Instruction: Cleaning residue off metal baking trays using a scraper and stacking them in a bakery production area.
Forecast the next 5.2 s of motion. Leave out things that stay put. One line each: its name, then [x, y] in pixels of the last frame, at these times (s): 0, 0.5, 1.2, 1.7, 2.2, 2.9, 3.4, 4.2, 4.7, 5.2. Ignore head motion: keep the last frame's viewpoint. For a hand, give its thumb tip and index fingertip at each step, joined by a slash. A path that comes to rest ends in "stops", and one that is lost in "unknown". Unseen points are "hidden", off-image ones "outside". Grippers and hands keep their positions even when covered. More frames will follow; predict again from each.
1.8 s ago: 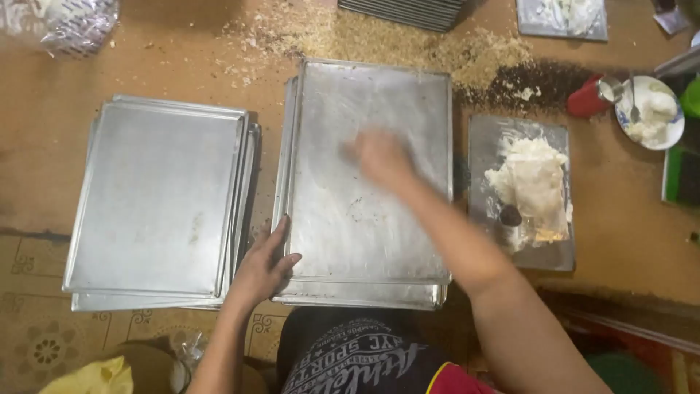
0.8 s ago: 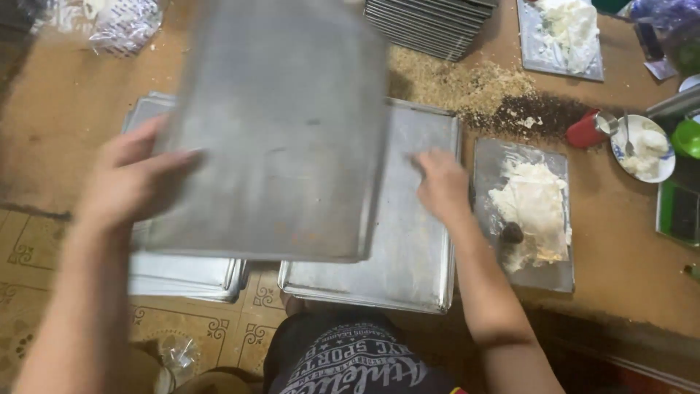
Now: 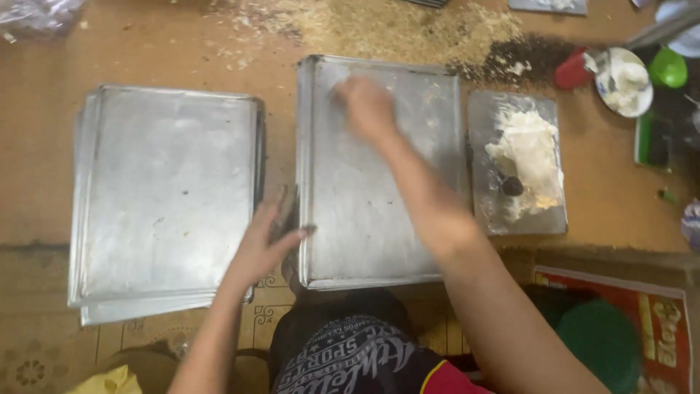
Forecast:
metal baking tray: [381, 175] [381, 175] [384, 173] [347, 128] [148, 196] [164, 199] stops
metal baking tray: hidden hidden hidden [374, 174] [374, 174] [374, 174] [364, 172] [351, 93] [370, 162] [376, 167]
small metal scraper: [338, 98] [417, 106] [465, 170] [441, 102] [337, 104] [403, 82] [432, 72] [470, 190] stops
green patterned cloth: [491, 153] [491, 153] [491, 153] hidden hidden hidden hidden [448, 133] [495, 110] [281, 55]
left hand: [316, 229]/[289, 188] [329, 245]/[312, 204] [336, 226]/[314, 219] [306, 165]/[305, 118] [52, 247]/[47, 229] [274, 214]/[251, 190] [305, 225]/[290, 220] [359, 97]/[357, 53] [323, 222]/[286, 197] [323, 259]/[303, 235]
right hand: [342, 98]/[340, 100] [429, 108]/[423, 107] [477, 191]/[463, 170] [447, 116]/[432, 91] [348, 106]/[335, 100] [417, 96]/[405, 78] [444, 86]/[435, 71] [443, 157]/[451, 137] [497, 119]/[504, 99] [295, 62]/[297, 50]

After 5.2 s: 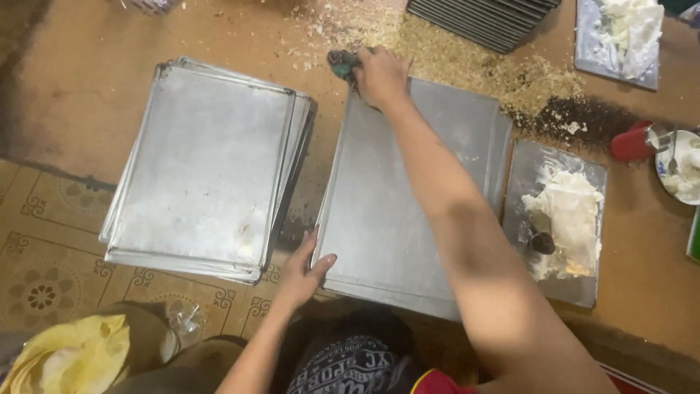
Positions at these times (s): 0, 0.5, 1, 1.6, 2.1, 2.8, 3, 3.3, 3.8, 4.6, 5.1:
metal baking tray: [407, 188] [407, 188] [407, 188] [407, 188] [219, 162] [204, 174] stops
small metal scraper: [501, 234] [501, 234] [501, 234] [501, 234] [501, 234] [501, 234] [501, 234] [501, 234] [501, 234] [501, 234] [485, 222]
green patterned cloth: [345, 63] [398, 201] [485, 133] [341, 106] [452, 185] [371, 85] [343, 120] [366, 222] [491, 140] [649, 156] [512, 176]
left hand: [334, 261]/[321, 233] [336, 204]/[302, 176] [388, 192]/[360, 168] [347, 184]/[322, 169] [128, 152]/[117, 141] [332, 257]/[320, 232] [329, 246]/[320, 229] [337, 221]/[305, 187] [387, 200]/[361, 173] [389, 204]/[362, 168] [393, 206]/[359, 167]
right hand: [356, 72]/[360, 62] [399, 225]/[409, 218] [483, 153]/[489, 145] [344, 116]/[343, 110] [450, 204]/[458, 208] [386, 96]/[379, 83] [350, 143]/[349, 130] [369, 240]/[372, 234] [491, 154]/[498, 139] [623, 162]/[647, 152] [472, 223]/[474, 222]

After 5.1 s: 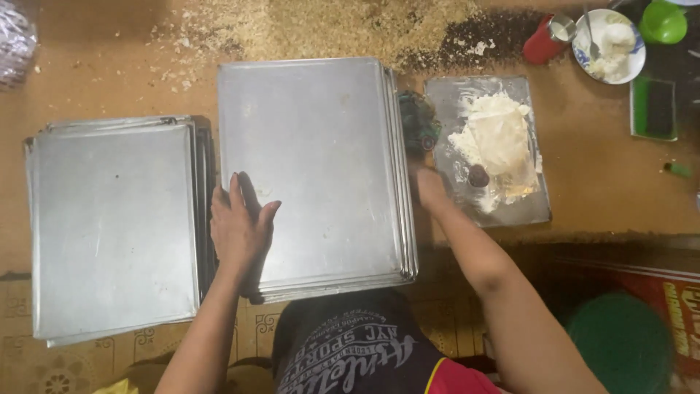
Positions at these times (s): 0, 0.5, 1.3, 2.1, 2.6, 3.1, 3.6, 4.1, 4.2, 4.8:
metal baking tray: [310, 172] [310, 172] [310, 172] [300, 173] [280, 162] [58, 206] [85, 222] stops
small metal scraper: [417, 175] [337, 173] [298, 195] [272, 82] [395, 115] [287, 287] [283, 268] [328, 126] [317, 233] [264, 191]
left hand: [279, 200]/[233, 173] [243, 263]/[229, 237] [211, 260]/[211, 242] [231, 248]/[219, 236] [242, 222]/[229, 193] outside [229, 264]/[211, 229] [235, 272]/[214, 239] [217, 286]/[200, 258] [179, 279]/[181, 267]
right hand: [414, 178]/[417, 177] [350, 177]/[354, 180] [310, 190]/[310, 200] [291, 89]/[291, 84] [401, 116]/[391, 101] [285, 271]/[282, 267] [281, 264]/[282, 260] [330, 128]/[344, 142] [324, 224]/[321, 223] [270, 177]/[280, 183]

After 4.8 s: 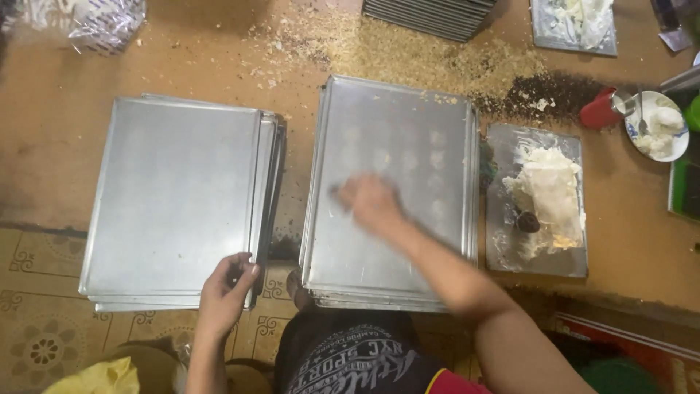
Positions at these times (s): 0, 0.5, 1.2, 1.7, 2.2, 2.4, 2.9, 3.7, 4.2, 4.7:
metal baking tray: [388, 188] [391, 184] [371, 127] [168, 199] [188, 203] stops
stained metal baking tray: hidden hidden [398, 199] [398, 199] [398, 199] [398, 199] [398, 199] [397, 178] [386, 119] [379, 179]
small metal scraper: [339, 196] [397, 142] [465, 104] [351, 145] [424, 241] [445, 109] [425, 104] [471, 181] [476, 203] [477, 222]
green patterned cloth: [487, 164] [487, 164] [487, 164] [487, 164] [487, 164] [487, 164] [487, 164] [487, 164] [487, 164] [480, 146]
left hand: [256, 266]/[254, 255] [318, 238]/[307, 235] [341, 154]/[360, 111] [75, 251]/[66, 239] [219, 270]/[200, 247] [285, 223]/[268, 194] [300, 249]/[287, 233] [351, 220]/[334, 200] [342, 140]/[346, 105] [317, 223]/[298, 199]
right hand: [346, 184]/[352, 191] [393, 138]/[395, 145] [453, 109]/[445, 97] [364, 154]/[361, 149] [425, 238]/[413, 235] [441, 122]/[433, 114] [410, 112]/[410, 116] [474, 192]/[459, 172] [472, 196]/[471, 184] [473, 152]/[477, 148]

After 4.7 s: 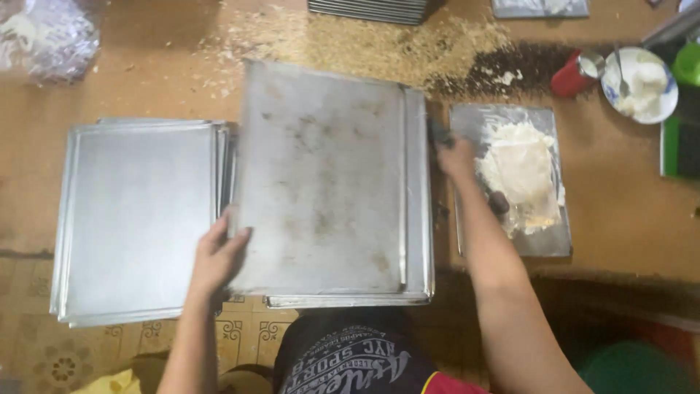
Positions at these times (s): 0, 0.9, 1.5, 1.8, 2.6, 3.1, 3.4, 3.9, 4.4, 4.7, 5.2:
stained metal baking tray: [323, 181] [337, 190] [337, 190] [337, 190] [192, 197] [148, 217] stops
green patterned cloth: [441, 135] [249, 197] [385, 254] [388, 96] [359, 174] [275, 244] [275, 89] [298, 243] [404, 158] [342, 95] [388, 117]
left hand: [253, 231]/[237, 208] [275, 270]/[258, 245] [297, 207]/[254, 188] [296, 213]/[266, 191] [89, 228]/[84, 210] [250, 281]/[242, 238] [272, 279]/[258, 245] [265, 258]/[224, 216] [323, 228]/[301, 201] stops
right hand: [438, 142]/[443, 137] [275, 208]/[279, 202] [398, 274]/[392, 261] [402, 112]/[401, 102] [370, 186]/[376, 164] [299, 255]/[302, 247] [290, 98]/[291, 91] [312, 263]/[304, 247] [416, 169]/[419, 158] [348, 99]/[348, 88] [388, 124]/[393, 115]

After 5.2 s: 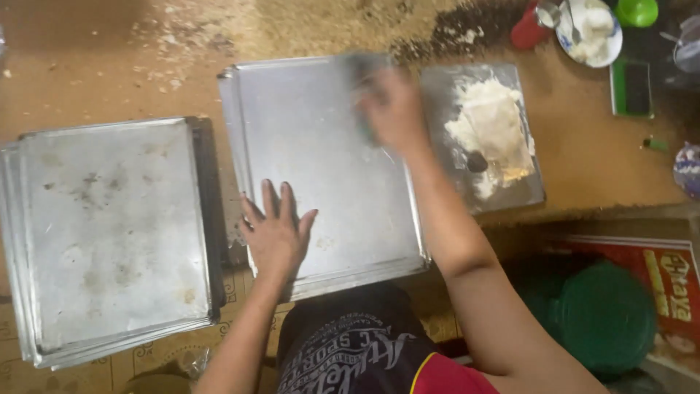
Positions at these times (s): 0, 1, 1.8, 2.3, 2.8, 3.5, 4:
metal baking tray: [328, 166] [328, 166] [328, 166] [328, 166] [328, 166] [329, 142] hidden
small metal scraper: hidden [407, 228] [332, 94] [304, 101] [277, 82] [426, 122] [325, 279]
green patterned cloth: [366, 85] [418, 125] stops
left hand: [317, 213]/[286, 187] [283, 252]/[248, 223] [275, 280]/[249, 254] [268, 283]/[237, 257] [208, 281]/[189, 250] [283, 197]/[265, 176] unknown
right hand: [366, 93]/[370, 83] [425, 204]/[417, 198] [343, 103]/[336, 100] [312, 110]/[304, 106] [290, 94]/[287, 92] [431, 135]/[413, 112] [320, 258]/[317, 268]

